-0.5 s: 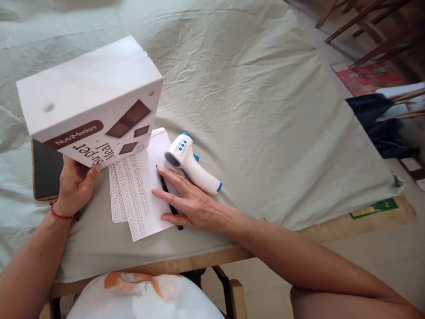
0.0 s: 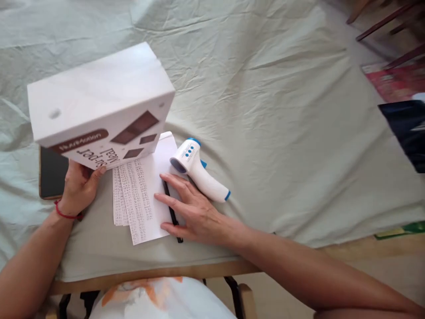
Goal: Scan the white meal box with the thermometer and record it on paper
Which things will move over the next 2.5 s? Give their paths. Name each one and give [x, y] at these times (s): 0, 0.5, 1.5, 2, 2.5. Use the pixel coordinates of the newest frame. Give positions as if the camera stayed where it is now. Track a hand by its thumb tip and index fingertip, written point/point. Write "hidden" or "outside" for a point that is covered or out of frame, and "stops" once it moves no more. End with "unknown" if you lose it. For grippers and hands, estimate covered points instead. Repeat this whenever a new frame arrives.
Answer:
white Super Meal box: [103, 108] [98, 111] [102, 118] [113, 133] [122, 135]
left hand: [105, 164]/[94, 154] [104, 168]/[90, 144] [104, 162]/[91, 142] [118, 180]/[95, 151] [114, 173]/[102, 147]
right hand: [162, 219]/[152, 196] [157, 215]/[152, 191] [158, 193]/[150, 183] [162, 207]/[150, 201] [161, 186]/[162, 169]

